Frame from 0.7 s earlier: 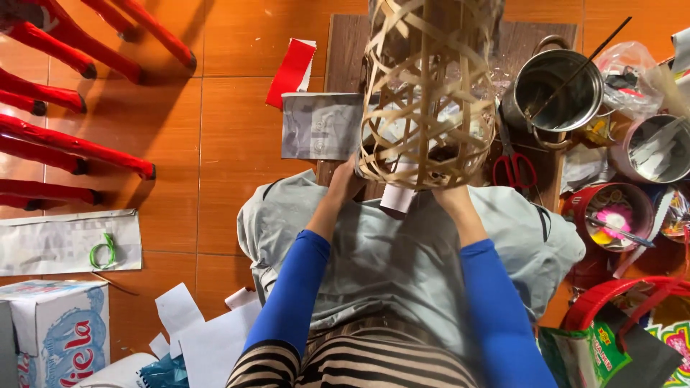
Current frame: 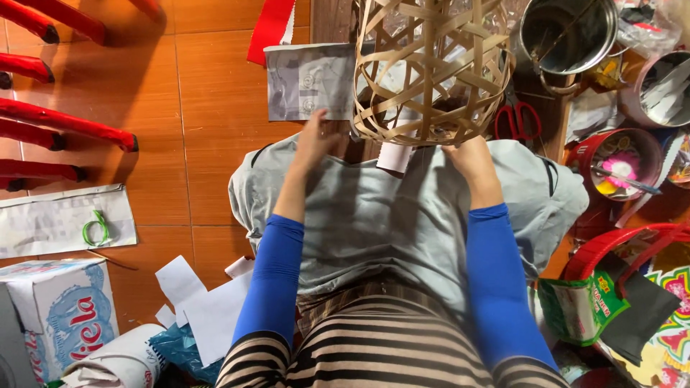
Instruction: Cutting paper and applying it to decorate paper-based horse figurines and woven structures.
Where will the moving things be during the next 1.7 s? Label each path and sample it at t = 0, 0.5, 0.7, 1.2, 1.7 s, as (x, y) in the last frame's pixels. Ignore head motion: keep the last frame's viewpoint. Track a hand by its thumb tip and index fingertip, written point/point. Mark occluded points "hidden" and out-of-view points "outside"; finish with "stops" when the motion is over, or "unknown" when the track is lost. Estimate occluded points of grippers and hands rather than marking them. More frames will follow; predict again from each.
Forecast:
grey printed paper sheet: (326, 83) (328, 97) (341, 105) (326, 115) (303, 99)
left hand: (336, 134)/(326, 107) (276, 117)/(266, 110) (282, 116)/(268, 114) (273, 123)/(268, 119) (254, 126)/(251, 104)
right hand: (437, 142)/(443, 121) (456, 113)/(456, 104) (458, 108)/(459, 98) (472, 113)/(473, 100) (551, 136)/(587, 88)

